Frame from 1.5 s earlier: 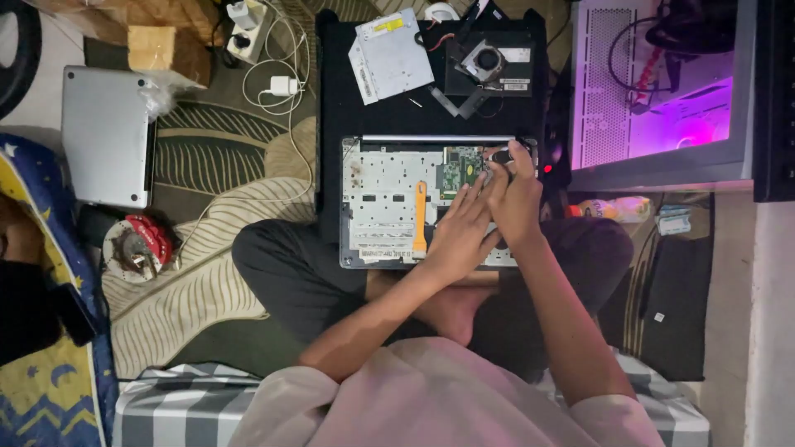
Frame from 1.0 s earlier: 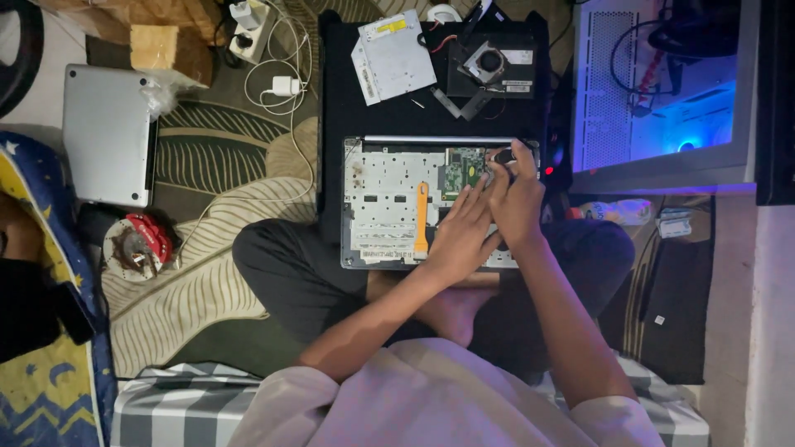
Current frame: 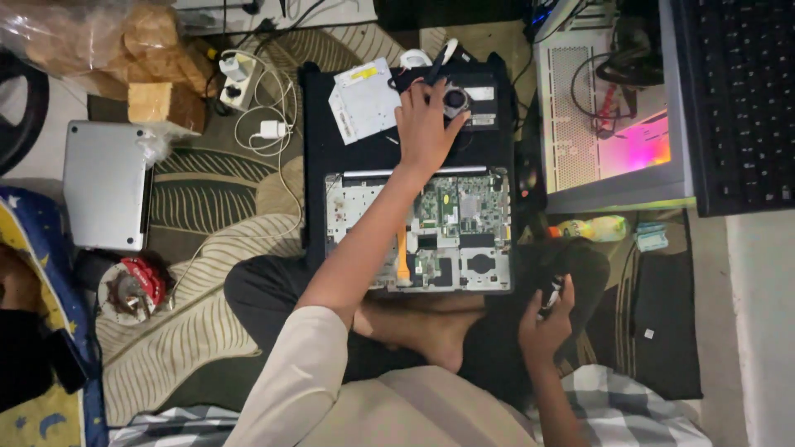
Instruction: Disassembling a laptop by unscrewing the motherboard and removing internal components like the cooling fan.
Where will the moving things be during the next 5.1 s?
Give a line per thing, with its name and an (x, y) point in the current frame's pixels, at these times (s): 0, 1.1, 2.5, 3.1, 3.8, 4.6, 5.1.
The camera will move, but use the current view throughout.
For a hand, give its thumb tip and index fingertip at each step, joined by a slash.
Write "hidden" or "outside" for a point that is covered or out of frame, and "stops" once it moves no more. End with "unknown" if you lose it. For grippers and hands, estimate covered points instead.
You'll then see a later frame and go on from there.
black and white screwdriver: (550, 298) (536, 274) (446, 219) stops
small laptop cooling fan: (453, 99) (376, 227) (365, 277) (411, 275) (406, 287) (413, 245) (415, 246)
orange cleaning brush: (402, 257) (402, 257) (426, 263) (433, 304) (455, 273) (498, 265) (484, 266)
left hand: (466, 111)/(443, 81) (348, 210)/(378, 198) (341, 262)/(378, 244) (391, 256)/(426, 236) (384, 249)/(414, 268) (406, 220)/(416, 230) (404, 218)/(415, 223)
right hand: (541, 294)/(571, 279) (519, 270)/(532, 261) (404, 272)/(407, 274) (403, 297)/(409, 306) (430, 271)/(433, 274) (479, 253)/(466, 246) (464, 258)/(458, 243)

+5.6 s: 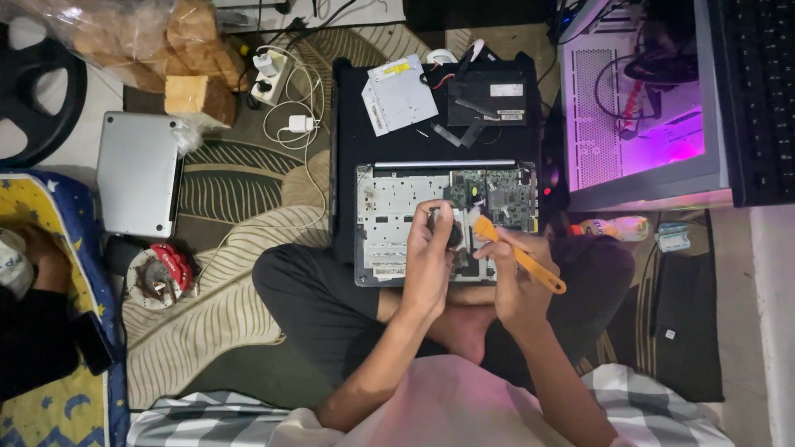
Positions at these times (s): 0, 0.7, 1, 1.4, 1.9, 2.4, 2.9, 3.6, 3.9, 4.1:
small laptop cooling fan: (453, 233) (450, 230) (445, 225) (445, 231) (448, 246) (441, 252) (435, 251) (445, 235) (458, 240) (458, 248)
orange cleaning brush: (519, 256) (522, 247) (507, 249) (512, 255) (505, 255) (504, 250) (504, 243) (500, 268) (499, 261) (506, 251)
left hand: (445, 208)/(452, 209) (444, 207)/(449, 210) (438, 197)/(440, 200) (436, 208)/(444, 207) (444, 218)/(485, 211) (431, 221)/(478, 215) (423, 222)/(472, 213) (411, 214)/(435, 222) (422, 219)/(476, 209) (429, 222)/(481, 209)
right hand: (503, 244)/(497, 229) (501, 238)/(490, 231) (484, 244)/(477, 245) (495, 249)/(488, 250) (488, 247)/(487, 249) (486, 243)/(486, 249) (486, 235)/(483, 235) (487, 261)/(474, 257) (485, 251)/(476, 251) (491, 245)/(488, 257)

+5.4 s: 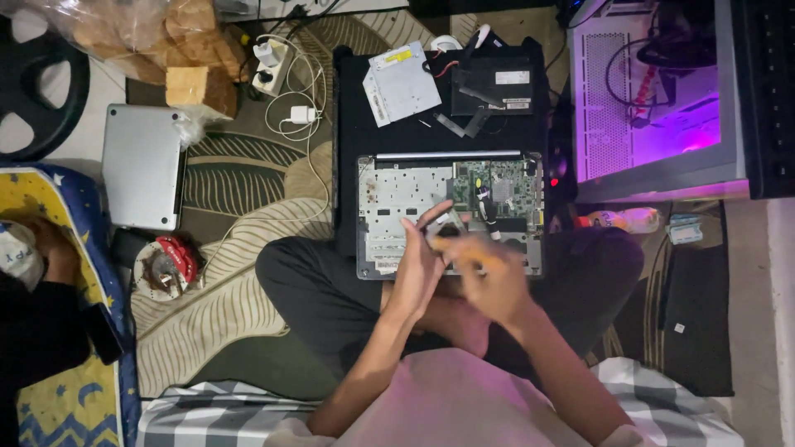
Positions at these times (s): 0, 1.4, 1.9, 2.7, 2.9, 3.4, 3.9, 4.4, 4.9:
black and white screwdriver: (486, 205) (486, 205) (500, 217) (465, 209) (445, 225) (464, 228) (456, 235) stops
small laptop cooling fan: (446, 232) (468, 260) (559, 246) (518, 244) stops
orange cleaning brush: (470, 252) (484, 134) stops
left hand: (396, 221)/(451, 202) (459, 264)/(447, 259) (494, 236)/(505, 227) (459, 214)/(467, 202) (436, 210)/(454, 209) (473, 234)/(473, 230) (485, 249)/(454, 250) (484, 245)/(451, 253) (489, 240)/(455, 253)
right hand: (444, 250)/(447, 261) (489, 259)/(478, 239) (567, 251)/(575, 240) (526, 241)/(524, 226) (510, 254)/(520, 225) stops

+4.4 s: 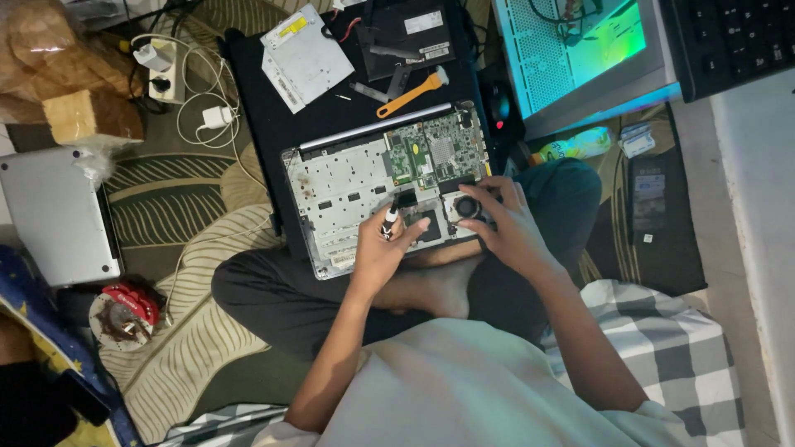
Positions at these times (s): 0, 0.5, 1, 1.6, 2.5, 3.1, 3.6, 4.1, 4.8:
black and white screwdriver: (390, 220) (386, 218) (389, 219) (378, 221) (407, 215) (407, 214) (418, 245) (605, 201) (549, 223)
left hand: (430, 219)/(399, 236) (432, 215)/(400, 237) (432, 206)/(399, 237) (407, 207)/(383, 243) (437, 210)/(430, 205) (438, 211)/(428, 212) (434, 237)/(458, 216) (369, 155)/(382, 147) (319, 72)/(312, 70)
right hand: (461, 222)/(460, 188) (462, 223)/(463, 188) (462, 223)/(461, 188) (462, 222)/(460, 188) (468, 223)/(465, 190) (472, 221)/(470, 182) (447, 260)/(445, 237) (613, 201)/(604, 195) (557, 214)/(560, 194)

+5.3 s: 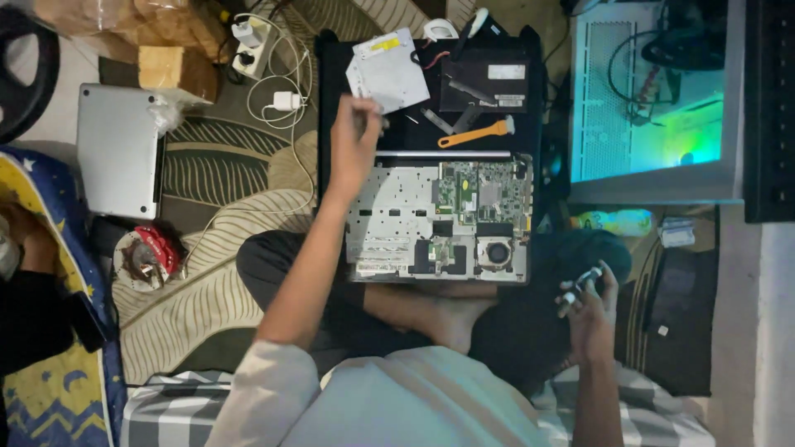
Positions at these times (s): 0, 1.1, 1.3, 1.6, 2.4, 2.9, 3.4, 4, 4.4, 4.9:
black and white screwdriver: (579, 287) (538, 290) (535, 298) (569, 284) (551, 275) (538, 274) (534, 279) (532, 284) (537, 280) (539, 279)
left hand: (378, 113)/(378, 113) (471, 268)/(468, 249) (475, 266)/(472, 251) (490, 260)/(494, 247) (503, 257)/(502, 234) stops
right hand: (588, 286)/(601, 264) (491, 281)/(603, 308) (484, 287)/(592, 316) (535, 274)/(640, 300) (543, 283)/(580, 273) (527, 276)/(554, 267) (520, 278)/(543, 272) (519, 278)/(539, 276) (519, 280)/(546, 283) (528, 277)/(561, 269)

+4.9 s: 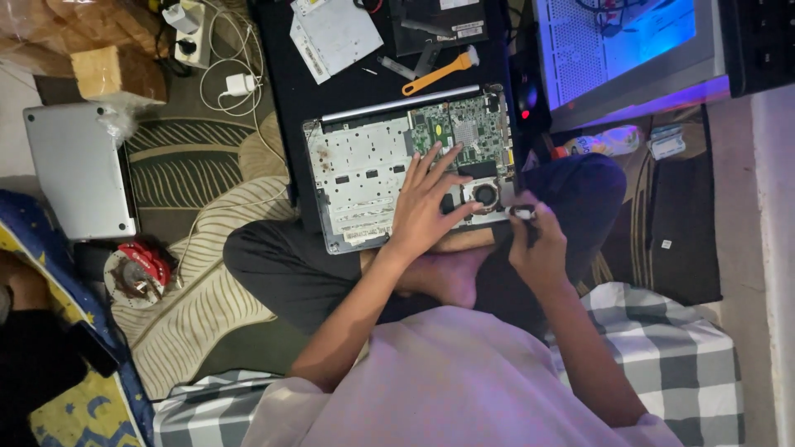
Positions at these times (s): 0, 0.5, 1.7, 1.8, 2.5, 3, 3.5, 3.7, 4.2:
black and white screwdriver: (523, 214) (523, 215) (533, 206) (555, 206) (529, 222) (551, 217) (561, 226) stops
left hand: (484, 202)/(471, 179) (484, 202)/(471, 180) (483, 202)/(469, 174) (477, 204)/(465, 166) (407, 233)/(405, 197) (362, 132)/(359, 114) (353, 66)/(345, 56) (349, 66)/(346, 57) (342, 66)/(342, 67)
right hand: (513, 216)/(542, 198) (514, 218)/(516, 218) (514, 210)/(551, 198) (532, 209)/(588, 191) (512, 213)/(506, 221) (536, 215)/(554, 190) (552, 220)/(568, 193) (552, 221)/(568, 194) (561, 219)/(578, 197)

